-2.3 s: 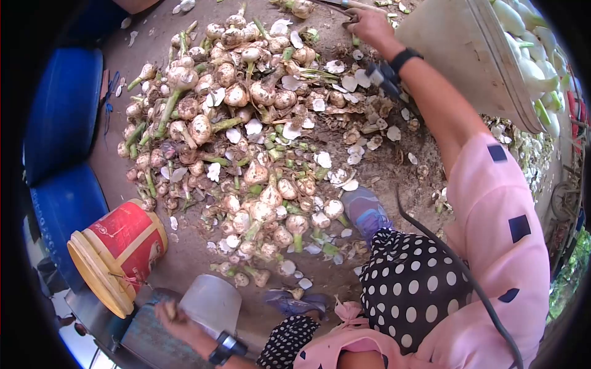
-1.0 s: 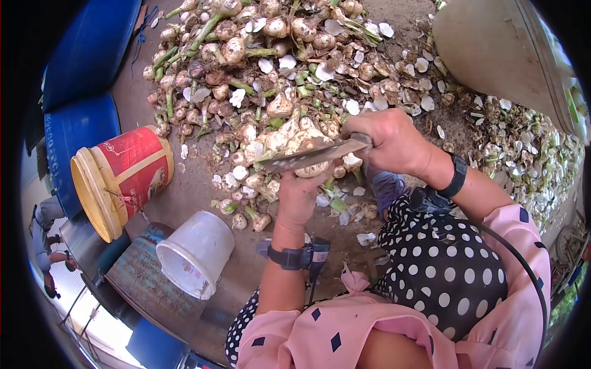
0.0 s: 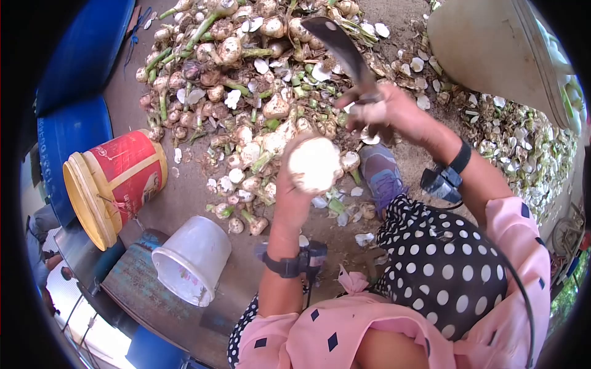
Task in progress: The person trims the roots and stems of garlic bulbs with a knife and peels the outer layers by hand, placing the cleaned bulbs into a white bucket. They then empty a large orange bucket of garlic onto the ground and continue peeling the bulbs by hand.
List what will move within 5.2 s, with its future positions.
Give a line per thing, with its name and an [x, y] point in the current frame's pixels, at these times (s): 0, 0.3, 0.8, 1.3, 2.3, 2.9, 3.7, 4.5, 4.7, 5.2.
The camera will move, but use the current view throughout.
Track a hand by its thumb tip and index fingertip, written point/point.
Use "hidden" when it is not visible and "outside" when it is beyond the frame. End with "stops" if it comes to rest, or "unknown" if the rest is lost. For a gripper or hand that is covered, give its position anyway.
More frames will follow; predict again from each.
curved knife: [351, 63] [315, 125] [341, 73] [301, 99] [296, 136] [267, 32] [342, 69] [303, 183] [355, 67] [306, 118]
garlic bulb with green stem: [313, 164] [321, 165] [255, 151] hidden hidden hidden hidden hidden hidden hidden
garlic bulb with green stem: hidden hidden hidden [308, 133] [306, 176] hidden hidden hidden hidden hidden
large garlic bulb: hidden hidden hidden hidden hidden hidden [283, 155] [300, 168] [289, 186] [306, 177]
left hand: [319, 175]/[305, 134] [316, 156]/[312, 137] [263, 167]/[247, 146] [325, 144]/[307, 116] [323, 187]/[319, 174] [275, 160]/[268, 137] [308, 168]/[282, 143] [316, 193]/[307, 170] [292, 190]/[293, 156] [287, 156]/[298, 146]
right hand: [354, 111]/[345, 104] [337, 152]/[323, 140] [369, 78]/[365, 68] [326, 130]/[315, 115] [340, 151]/[329, 144] [299, 41]/[288, 18] [350, 132]/[337, 109] [345, 146]/[339, 139] [362, 108]/[357, 105] [332, 146]/[321, 134]

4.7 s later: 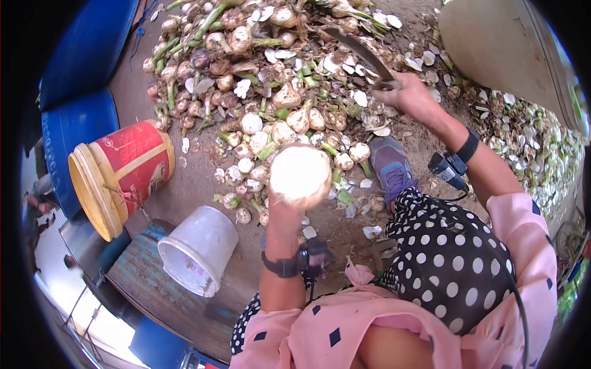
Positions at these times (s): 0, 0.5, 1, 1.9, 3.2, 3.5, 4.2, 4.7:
curved knife: [368, 57] [319, 107] [331, 58] [343, 30] [302, 167] [368, 48] [311, 129] [319, 11]
large garlic bulb: [300, 175] [316, 167] [334, 168] stops
muddy garlic bulb: hidden hidden hidden [347, 62] [305, 149] [308, 171] [316, 146] hidden
left hand: [304, 178]/[306, 145] [299, 145]/[310, 135] [291, 152]/[283, 132] [163, 252]/[156, 251] [328, 167]/[318, 152] [328, 178]/[312, 150] [326, 144]/[317, 126] [273, 153]/[242, 123]
right hand: [374, 99]/[370, 95] [345, 135]/[334, 124] [362, 68]/[356, 58] [352, 68]/[353, 43] [353, 144]/[349, 133] [382, 95]/[377, 92] [365, 111]/[362, 107] [349, 17]/[342, 2]

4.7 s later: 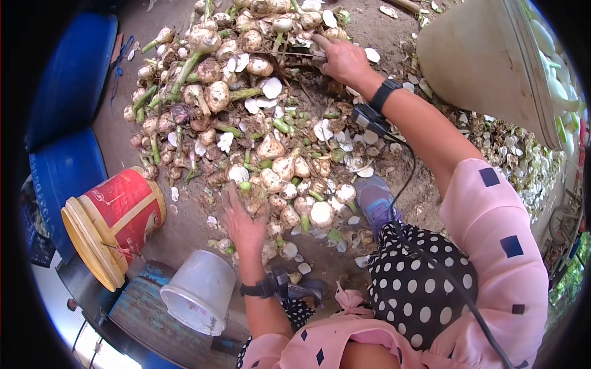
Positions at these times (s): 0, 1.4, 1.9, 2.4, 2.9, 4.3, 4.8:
curved knife: [295, 55] [332, 105] [301, 182] [339, 97] [293, 90] [298, 213] [328, 35]
garlic bulb with split leaves: hidden [309, 213] [304, 199] [271, 210] hidden hidden hidden
muddy garlic bulb: hidden hidden hidden hidden [308, 126] [304, 193] [265, 197]
left hand: [263, 208]/[230, 183] [314, 229]/[301, 193] [289, 206]/[306, 187] [283, 220]/[262, 196] [296, 188]/[279, 168] [316, 214]/[317, 204] [267, 217]/[249, 194]
right hand: [327, 59]/[318, 43] [352, 161]/[350, 158] [341, 194]/[332, 183] [359, 123]/[358, 113] [309, 140]/[309, 115] [345, 184]/[341, 180] [339, 45]/[335, 35]

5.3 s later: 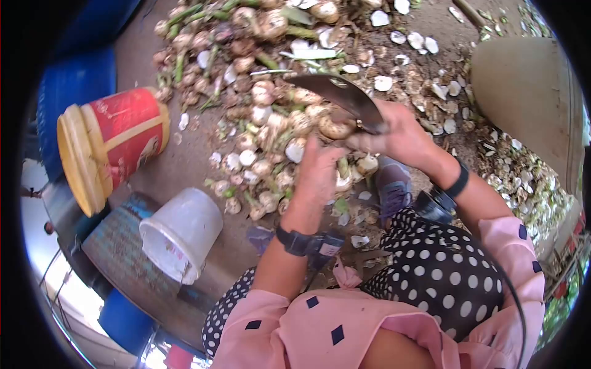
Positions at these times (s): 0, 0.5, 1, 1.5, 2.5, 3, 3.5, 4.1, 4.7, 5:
curved knife: [346, 97] [331, 180] [412, 73] [342, 145] [339, 63] outside [320, 6] [361, 126] [349, 133] [334, 172]
muddy garlic bulb: [336, 124] [331, 159] [359, 198] [337, 161] hidden hidden hidden hidden hidden hidden
pale garlic bulb: hidden hidden hidden hidden hidden hidden hidden [358, 169] [350, 143] [331, 141]
left hand: [349, 142]/[337, 120] [342, 186]/[341, 170] [365, 218]/[365, 166] [358, 157]/[354, 142] [202, 191]/[197, 178] [181, 197]/[158, 178] [300, 130]/[298, 114] [368, 163]/[355, 137] [372, 166]/[357, 129] [340, 169]/[333, 145]
right hand: [353, 135]/[342, 109] [383, 166]/[383, 159] [413, 122]/[409, 110] [386, 143]/[384, 138] [336, 72]/[325, 62] [342, 22]/[336, 10] [323, 25]/[327, 14] [405, 135]/[400, 130] [385, 160]/[380, 144] [395, 159]/[396, 151]

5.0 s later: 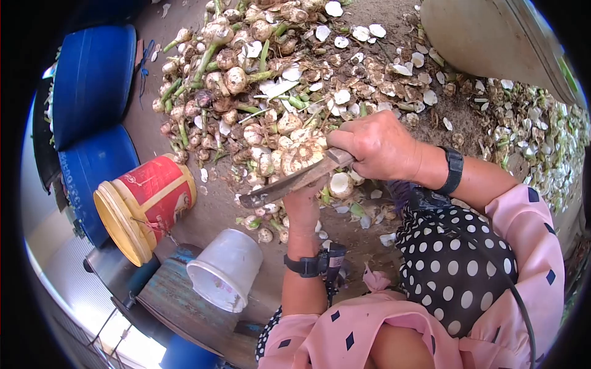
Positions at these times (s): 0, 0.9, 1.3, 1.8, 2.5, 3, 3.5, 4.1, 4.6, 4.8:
curved knife: [297, 181] [246, 39] [282, 42] [312, 141] [382, 94] [305, 140] [265, 72] [288, 167] [364, 99] [321, 74]
pale garlic bulb: [304, 157] [293, 170] [299, 158] hidden hidden hidden hidden hidden hidden hidden
large garlic bulb: hidden hidden hidden [311, 158] [332, 206] [319, 181] hidden hidden hidden hidden
garlic bulb with thick stem: hidden hidden hidden hidden hidden hidden hidden [285, 157] [307, 200] [329, 153]
left hand: [320, 177]/[307, 159] [305, 183]/[275, 154] [299, 176]/[284, 142] [326, 173]/[312, 150] [315, 199]/[314, 164] [307, 163]/[302, 151] [305, 170]/[286, 148] [304, 173]/[296, 156] [312, 204]/[301, 165] [314, 169]/[289, 133]
right hand: [350, 152]/[345, 145] [264, 39]/[254, 28] [304, 61]/[297, 41] [355, 145]/[344, 129] [380, 110]/[372, 103] [342, 150]/[332, 144] [296, 70]/[287, 59] [336, 143]/[324, 137] [355, 119]/[350, 114] [331, 132]/[323, 130]

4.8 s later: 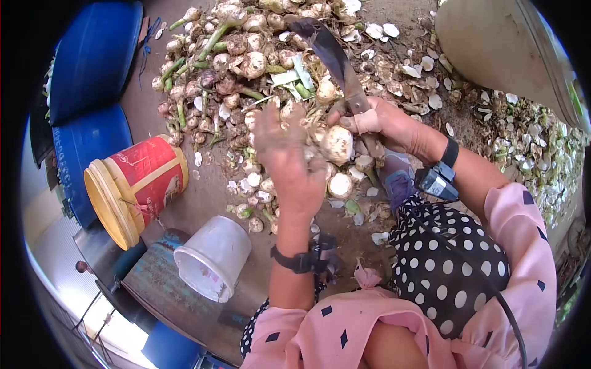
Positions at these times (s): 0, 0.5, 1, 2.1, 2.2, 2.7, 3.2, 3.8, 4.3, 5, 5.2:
curved knife: [337, 65] [341, 107] [318, 9] [339, 120] [370, 78] [301, 119] [263, 68] [296, 143] [303, 114] [308, 161] [339, 72]
garlic bulb with thick stem: [337, 145] [283, 179] hidden hidden hidden hidden hidden hidden hidden hidden hidden
garlic bulb with green stem: hidden hidden hidden [305, 181] [295, 181] [317, 169] hidden hidden hidden hidden hidden
pale garlic bulb: hidden hidden hidden hidden hidden hidden hidden [306, 164] [306, 150] [309, 150] [318, 156]
left hand: [320, 160]/[298, 120] [290, 169]/[278, 148] [322, 163]/[321, 136] [312, 194]/[311, 160] [301, 198]/[294, 150] [311, 151]/[308, 137] [326, 157]/[323, 131] [302, 151]/[310, 146] [327, 158]/[305, 131] [324, 180]/[318, 164] [324, 172]/[307, 135]
right hand: [342, 123]/[333, 121] [360, 115]/[353, 106] [328, 41]/[325, 37] [362, 124]/[355, 116] [372, 103]/[368, 97] [341, 137]/[335, 128] [299, 57]/[286, 46] [338, 128]/[328, 122] [335, 153]/[329, 144] [352, 122]/[347, 115] [357, 78]/[352, 69]

